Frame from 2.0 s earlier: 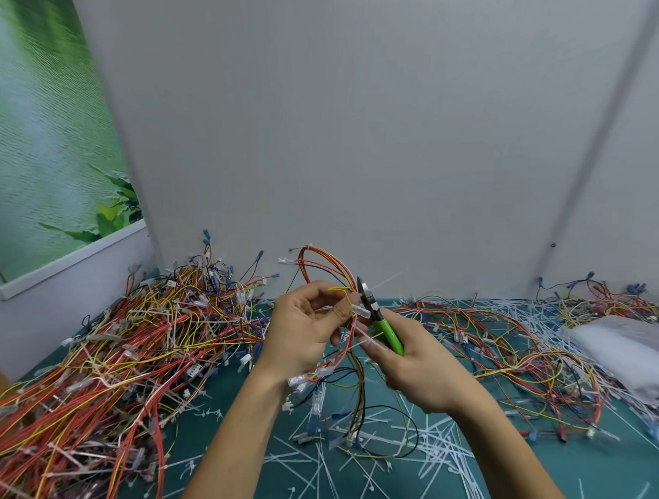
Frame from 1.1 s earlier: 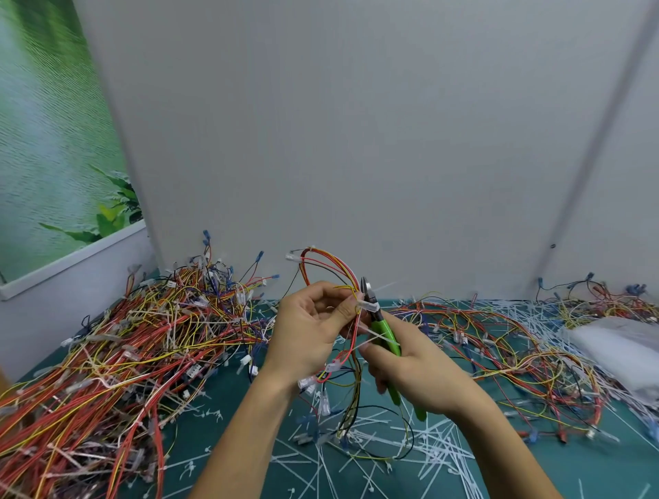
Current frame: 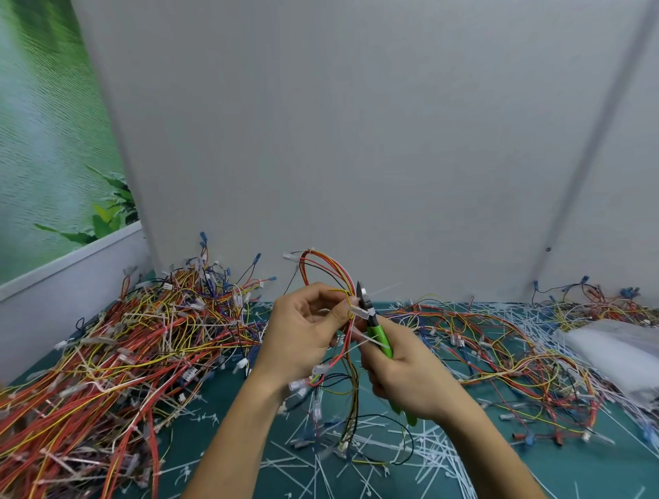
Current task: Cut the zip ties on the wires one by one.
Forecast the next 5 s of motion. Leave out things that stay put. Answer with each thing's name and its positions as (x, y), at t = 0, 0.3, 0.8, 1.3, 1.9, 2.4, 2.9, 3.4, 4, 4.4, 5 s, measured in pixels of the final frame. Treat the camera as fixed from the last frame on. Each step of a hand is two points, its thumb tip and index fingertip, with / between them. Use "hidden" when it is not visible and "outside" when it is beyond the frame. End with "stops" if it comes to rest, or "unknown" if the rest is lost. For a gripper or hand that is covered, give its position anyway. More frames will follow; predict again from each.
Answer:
right hand: (353, 334)/(356, 352) (346, 349)/(352, 352) (354, 345)/(360, 356) (354, 345)/(359, 351) (356, 338)/(364, 351) (351, 336)/(363, 353) (351, 336)/(362, 353) (348, 342)/(354, 351) (349, 361)/(350, 353) (350, 352)/(355, 354) (348, 353)/(354, 354)

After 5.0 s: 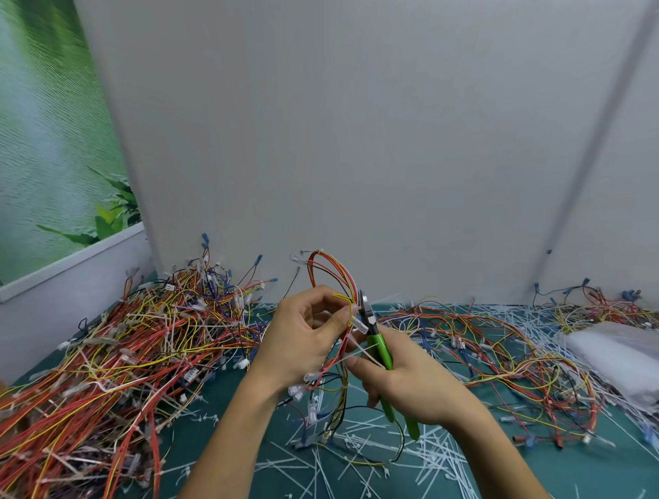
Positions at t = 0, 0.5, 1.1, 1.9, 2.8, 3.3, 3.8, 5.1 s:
green-handled wire cutters: (376, 340) (375, 335) (378, 333) (379, 336) (382, 335) (382, 335) (381, 334) (384, 324)
left hand: (353, 309)/(353, 309) (355, 302)/(355, 302) (355, 302)/(356, 300) (353, 304)/(353, 300) (358, 305)/(358, 302) (358, 303)/(359, 300) (362, 304)/(364, 301) (340, 293)/(343, 293)
right hand: (348, 354)/(355, 356) (346, 338)/(358, 355) (351, 335)/(358, 357) (357, 344)/(362, 358) (358, 337)/(375, 361) (354, 334)/(373, 359) (352, 338)/(365, 356) (358, 332)/(356, 312)

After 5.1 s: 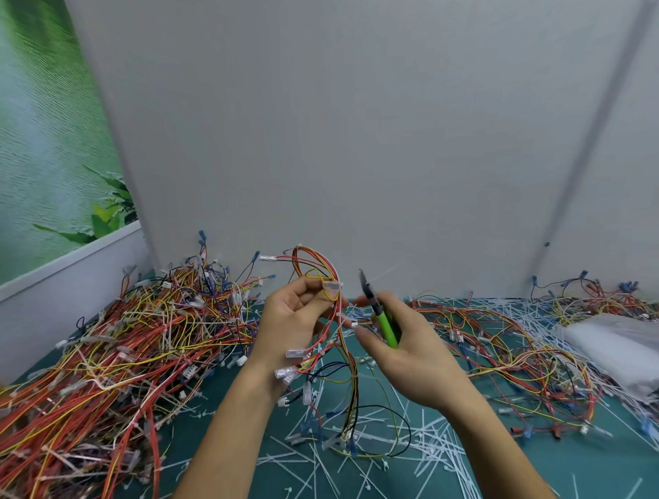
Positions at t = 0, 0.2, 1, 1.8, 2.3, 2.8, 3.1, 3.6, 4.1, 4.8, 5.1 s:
green-handled wire cutters: (382, 318) (375, 323) (377, 331) (393, 312) (400, 306) (397, 310) (398, 310) (395, 314) (394, 313) (390, 315) (388, 322)
multicolored wire harness with zip ties: (336, 316) (334, 316) (341, 319) (344, 319) (366, 324) (360, 322) (363, 325) (360, 326) (360, 328) (349, 320) (348, 321)
left hand: (338, 288)/(340, 288) (336, 283)/(341, 285) (347, 294)/(356, 290) (335, 284)/(342, 280) (366, 306)/(369, 302) (360, 295)/(363, 295) (363, 298)/(369, 302) (356, 295)/(362, 309) (357, 302)/(364, 303) (346, 289)/(358, 308) (347, 303)/(363, 306)
right hand: (355, 327)/(354, 306) (365, 328)/(358, 291) (370, 336)/(358, 297) (366, 313)/(359, 313) (370, 300)/(366, 306) (364, 306)/(356, 313) (365, 312)/(359, 313) (365, 319)/(360, 324) (362, 318)/(359, 316) (356, 315)/(355, 313) (358, 326)/(354, 325)

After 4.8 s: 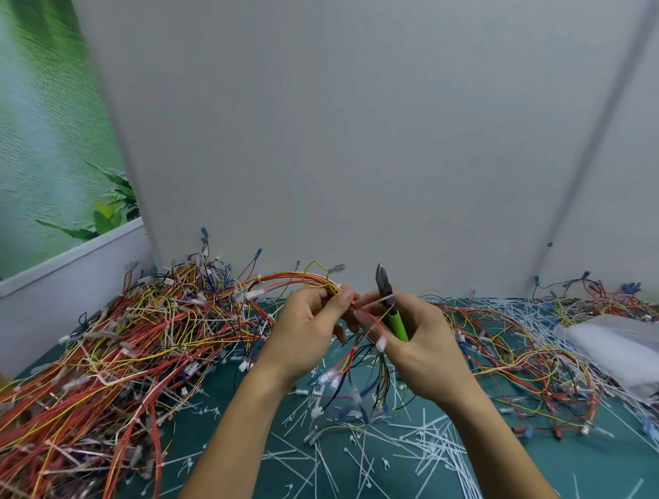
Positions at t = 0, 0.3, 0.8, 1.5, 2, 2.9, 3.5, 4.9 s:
green-handled wire cutters: (392, 314) (391, 320) (403, 309) (407, 311) (444, 293) (413, 321) (390, 318) (380, 322)
multicolored wire harness with zip ties: (351, 318) (350, 319) (364, 319) (367, 321) (381, 320) (332, 310) (330, 309) (336, 317)
left hand: (348, 287)/(361, 306) (350, 301)/(366, 305) (366, 308)/(369, 308) (373, 304)/(384, 307) (394, 303)/(393, 301) (344, 281)/(349, 276) (342, 280)/(343, 276) (354, 291)/(350, 287)
right hand: (359, 314)/(357, 311) (361, 324)/(357, 323) (376, 299)/(370, 308) (374, 305)/(371, 314) (409, 283)/(406, 294) (389, 306)/(383, 300) (368, 331)/(351, 321) (359, 331)/(356, 335)

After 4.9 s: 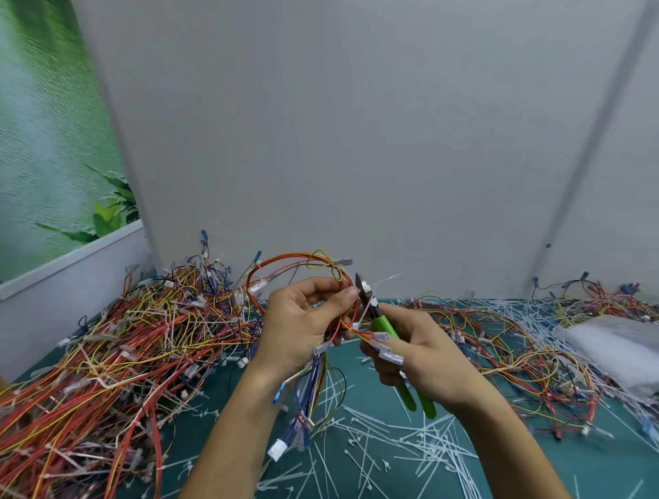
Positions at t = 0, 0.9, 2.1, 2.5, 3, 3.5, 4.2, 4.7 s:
left hand: (354, 293)/(350, 289) (349, 293)/(346, 288) (352, 302)/(353, 300) (353, 302)/(355, 301) (356, 303)/(361, 302) (354, 303)/(357, 307) stops
right hand: (359, 332)/(356, 337) (351, 332)/(354, 347) (348, 342)/(357, 353) (346, 340)/(358, 351) (349, 341)/(359, 353) (346, 340)/(360, 353) stops

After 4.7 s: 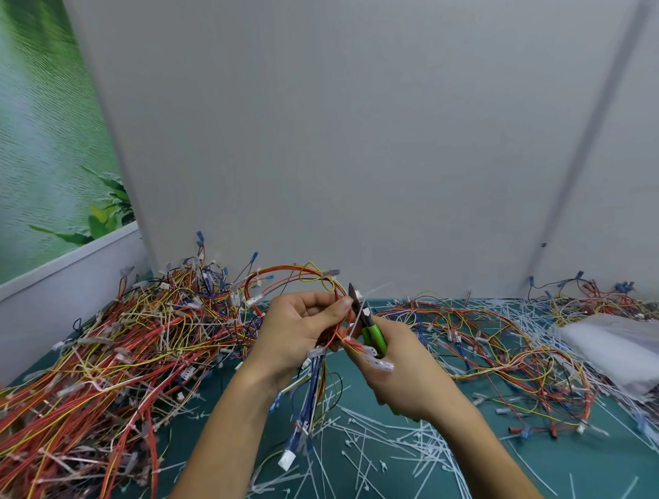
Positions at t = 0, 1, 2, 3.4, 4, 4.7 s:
right hand: (344, 336)/(359, 355) (340, 335)/(359, 350) (348, 339)/(361, 353) (360, 347)/(368, 357) (347, 338)/(364, 355) (344, 343)/(361, 356)

